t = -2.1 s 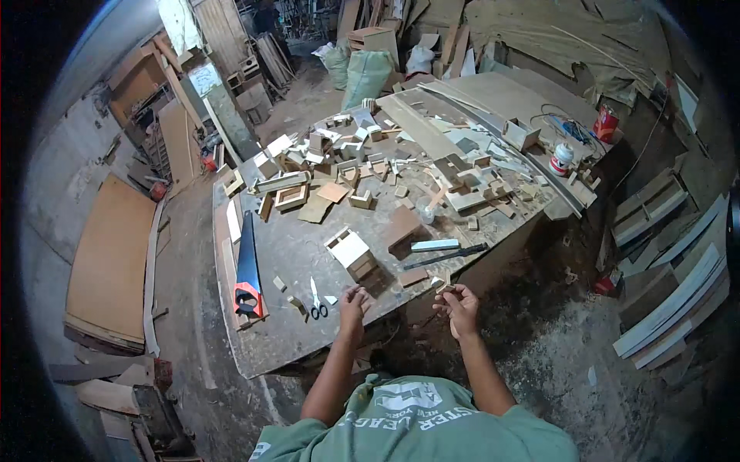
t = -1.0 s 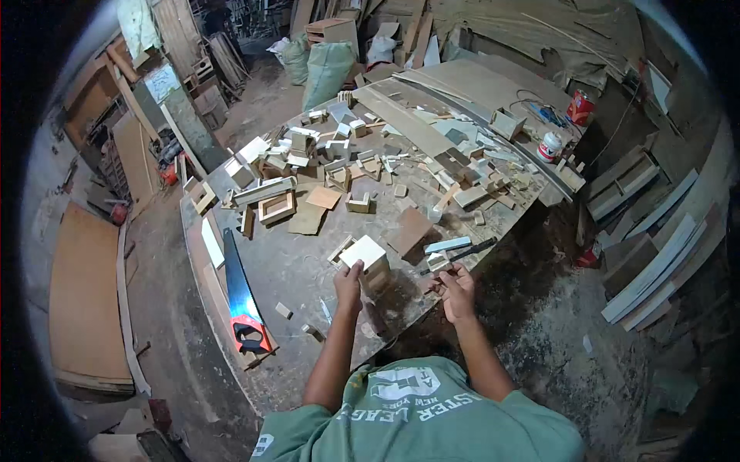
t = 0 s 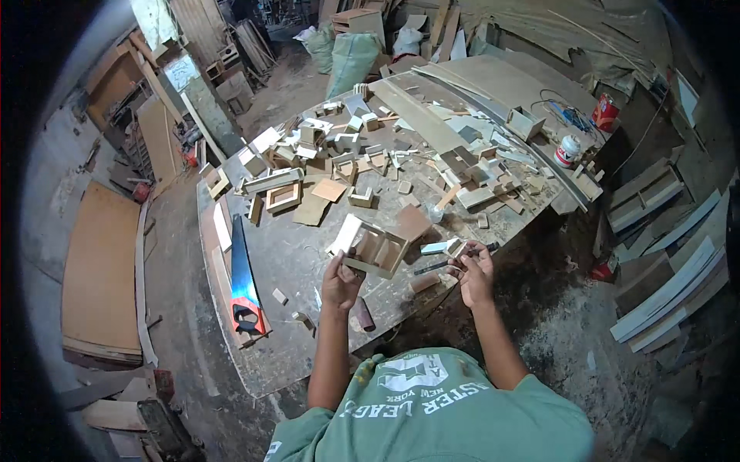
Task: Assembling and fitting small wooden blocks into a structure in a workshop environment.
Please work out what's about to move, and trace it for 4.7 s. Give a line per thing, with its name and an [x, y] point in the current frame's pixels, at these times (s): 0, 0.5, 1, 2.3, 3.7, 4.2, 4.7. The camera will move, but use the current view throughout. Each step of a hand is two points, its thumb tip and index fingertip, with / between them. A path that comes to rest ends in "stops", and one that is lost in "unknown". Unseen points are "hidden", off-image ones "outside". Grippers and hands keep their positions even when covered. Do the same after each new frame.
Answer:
white-topped wooden shelf box: [369, 246] [362, 247] [368, 259] [373, 268] [373, 268] [371, 259] [372, 252]
miniature wooden furniture piece: [456, 247] [446, 248] [409, 264] [411, 283] [424, 275] [430, 269] [405, 258]
left hand: [341, 253]/[352, 251] [337, 266]/[341, 253] [359, 273]/[359, 261] [395, 293]/[384, 282] [387, 280]/[342, 271] [369, 267]/[352, 265] [366, 257]/[358, 255]
right hand: [465, 256]/[469, 243] [453, 257]/[452, 249] [423, 270]/[421, 262] [425, 283]/[422, 281] [431, 281]/[434, 263] [434, 277]/[439, 260] [413, 268]/[418, 252]

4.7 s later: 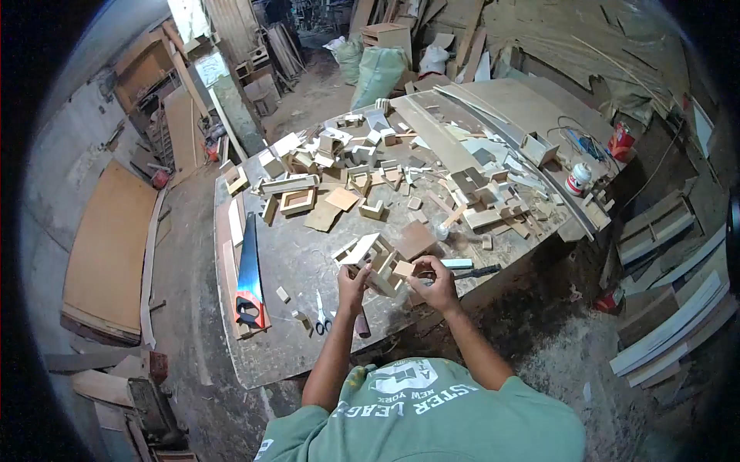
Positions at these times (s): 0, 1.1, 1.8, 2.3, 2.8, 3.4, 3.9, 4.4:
white-topped wooden shelf box: [373, 261] [352, 267] [368, 279] stops
miniature wooden furniture piece: [404, 269] [456, 276] [485, 307] [547, 299] [540, 269] [547, 228] [535, 188] [506, 175]
left hand: [367, 265]/[360, 263] [354, 283]/[336, 266] [370, 295]/[345, 272] [383, 309]/[348, 306] [456, 278]/[443, 261] [484, 243]/[483, 231] [481, 230]/[476, 222] [482, 236]/[475, 230]
right hand: [410, 279]/[417, 265] [468, 278]/[468, 273] [492, 313]/[493, 307] [554, 304]/[552, 300] [550, 273]/[548, 269] [555, 229]/[555, 227] [537, 190]/[533, 188] [508, 178]/[504, 174]

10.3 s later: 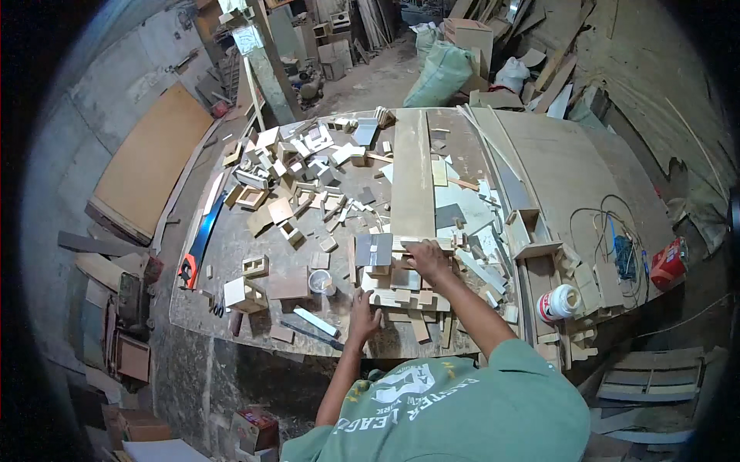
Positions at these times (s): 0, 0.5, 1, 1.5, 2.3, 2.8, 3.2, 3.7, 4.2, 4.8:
wooden model house on a baseboard: [402, 275] [407, 272] [413, 275] [410, 269] [421, 259] [420, 260] [404, 271] [308, 324] [241, 402] [219, 388]
left hand: [379, 311]/[371, 291] [369, 300]/[355, 286] [374, 300]/[371, 299] [385, 292]/[378, 292] [408, 293]/[401, 288] [406, 300]/[401, 291] [377, 313]/[373, 310] [277, 377]/[281, 379] [244, 441]/[247, 434] [221, 420]/[224, 416]
right hand: [410, 259]/[410, 251] [448, 261]/[456, 256] [453, 286]/[457, 282] [466, 277]/[462, 280] [464, 283]/[457, 280] [467, 281]/[458, 278] [460, 269]/[452, 271] [380, 294]/[371, 291] [269, 378]/[262, 375] [235, 359]/[233, 359]

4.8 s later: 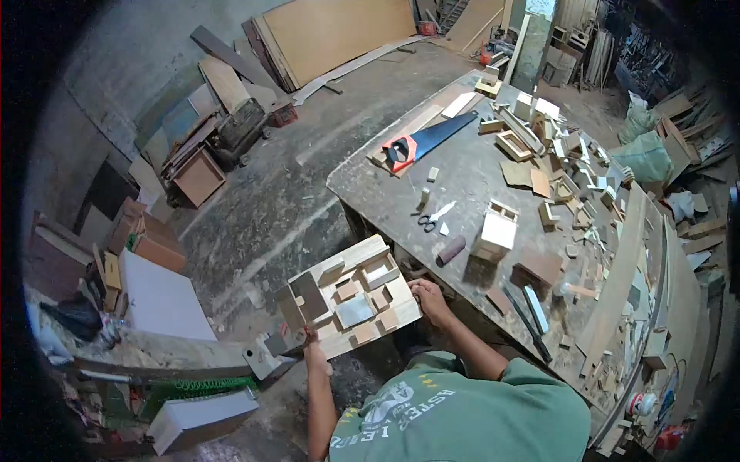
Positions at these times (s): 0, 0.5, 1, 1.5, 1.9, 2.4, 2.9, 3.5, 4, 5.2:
wooden model house on a baseboard: [350, 300] [328, 250] [330, 205] [321, 183] [347, 177] [365, 186] [365, 194] [369, 194] [368, 192] [381, 184]
orange-handled hand saw: [424, 141] [424, 141] [424, 141] [424, 138] [441, 138] stops
black-handled scissors: [434, 218] [434, 218] [434, 218] [434, 218] [434, 218] [434, 218] [444, 216] [449, 218] stops
small flat wooden block: [432, 174] [432, 174] [432, 174] [432, 174] [432, 174] [432, 174] [432, 174] [432, 174] [451, 172] [454, 172]
narrow wooden post piece: [424, 198] [424, 198] [424, 198] [424, 198] [424, 198] [424, 198] [430, 201] [445, 195] stops
left hand: [312, 332]/[314, 327] [291, 278]/[295, 275] [289, 218]/[294, 219] [285, 178]/[290, 181] [306, 166]/[312, 169] [335, 171]/[340, 177] [333, 176]/[337, 185] [334, 174]/[336, 183] [337, 177]/[338, 185] [347, 182]/[346, 185]
right hand: [415, 287]/[409, 284] [437, 210]/[445, 202] [389, 191]/[400, 172] [383, 170]/[385, 156] [397, 157]/[401, 149] [425, 227]/[439, 226] [422, 221]/[432, 222] [420, 202]/[426, 202] [430, 181]/[436, 182] [400, 216]/[413, 221]

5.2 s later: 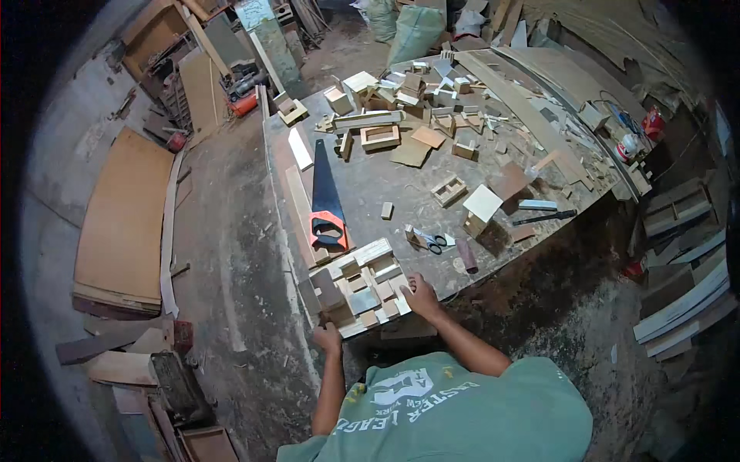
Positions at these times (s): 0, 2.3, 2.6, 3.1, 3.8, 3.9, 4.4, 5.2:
small white pointed piece: hidden [338, 331] [320, 344] [307, 385] [246, 341] [235, 333] [216, 297] [237, 242]
left hand: [328, 321]/[328, 323] [329, 334]/[335, 327] [316, 343]/[323, 342] [302, 381]/[306, 381] [241, 341]/[247, 341] [230, 332]/[235, 332] [213, 293]/[217, 292] [238, 232]/[236, 236]
right hand: [403, 287]/[412, 276] [341, 335]/[349, 334] [323, 355]/[327, 354] [307, 393]/[312, 382] [270, 354]/[270, 357] [262, 342]/[262, 343] [241, 295]/[245, 289] [265, 221]/[270, 220]

